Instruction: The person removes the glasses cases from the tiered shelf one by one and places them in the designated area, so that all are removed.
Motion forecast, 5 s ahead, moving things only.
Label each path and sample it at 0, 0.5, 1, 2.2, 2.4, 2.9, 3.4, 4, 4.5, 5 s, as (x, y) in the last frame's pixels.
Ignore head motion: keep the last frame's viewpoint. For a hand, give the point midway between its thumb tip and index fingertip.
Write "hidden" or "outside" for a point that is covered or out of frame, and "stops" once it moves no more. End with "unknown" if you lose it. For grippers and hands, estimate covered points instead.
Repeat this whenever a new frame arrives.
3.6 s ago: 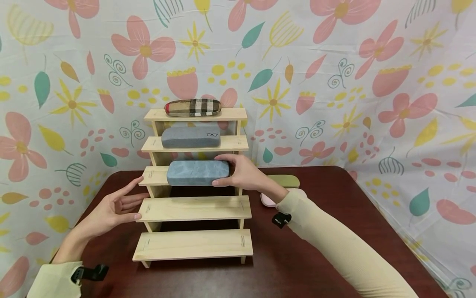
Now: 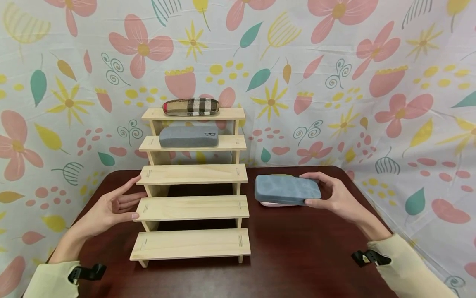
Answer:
blue glasses case: (288, 190) (296, 200) (292, 212) (291, 217) stops
right hand: (310, 189) (318, 199) (314, 209) (310, 213) stops

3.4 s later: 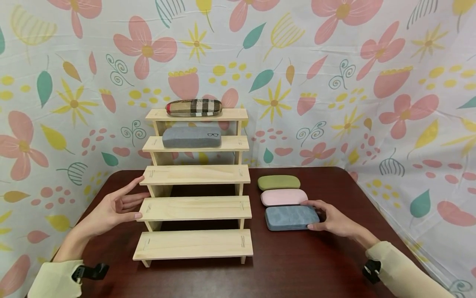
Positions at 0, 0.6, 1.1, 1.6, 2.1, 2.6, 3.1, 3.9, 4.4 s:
right hand: (311, 215) (311, 214) (311, 214) (311, 214) (311, 213) (314, 210) (299, 186) (238, 141) (222, 134)

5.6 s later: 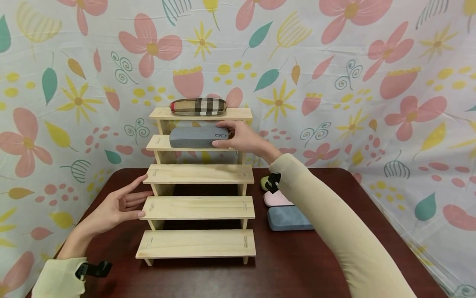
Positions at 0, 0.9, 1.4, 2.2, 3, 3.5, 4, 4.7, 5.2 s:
gray glasses case with glasses logo: (199, 137) (202, 139) (205, 139) (223, 140) (250, 153) (264, 166) (275, 184) (295, 212) (302, 228)
right hand: (222, 134) (223, 135) (225, 135) (245, 137) (273, 151) (287, 165) (299, 182) (318, 210) (324, 224)

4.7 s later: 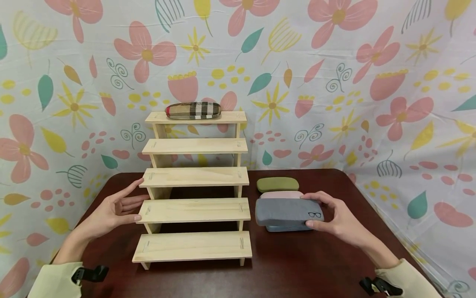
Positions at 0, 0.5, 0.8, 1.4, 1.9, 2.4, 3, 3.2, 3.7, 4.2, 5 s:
gray glasses case with glasses logo: (289, 212) (297, 228) (300, 233) (302, 240) stops
right hand: (311, 209) (318, 224) (321, 229) (322, 235) (321, 236) (320, 238) (319, 239) (319, 239) (319, 239) (319, 238) (324, 232)

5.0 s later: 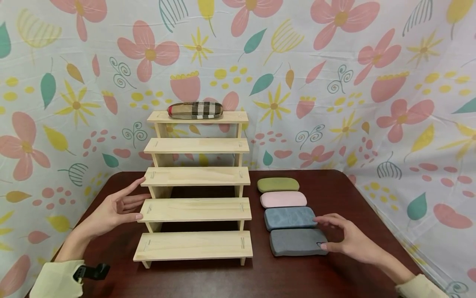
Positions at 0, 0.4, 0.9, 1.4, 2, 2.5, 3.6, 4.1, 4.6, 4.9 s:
right hand: (324, 232) (317, 215) (299, 184) (275, 157) (247, 123) (228, 110) (220, 110) (216, 109) (221, 110) (225, 109)

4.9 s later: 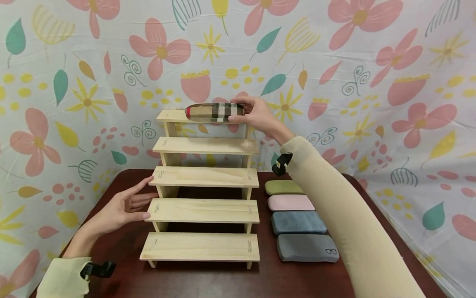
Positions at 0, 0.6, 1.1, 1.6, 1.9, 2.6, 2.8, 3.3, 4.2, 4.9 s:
plaid glasses case: (215, 113) (241, 122) (273, 137) (306, 157) (323, 170) (346, 195) (351, 201) (359, 216) (354, 222) (353, 222)
right hand: (236, 110) (264, 119) (297, 134) (329, 155) (346, 168) (370, 193) (375, 199) (381, 213) (376, 221) (375, 220)

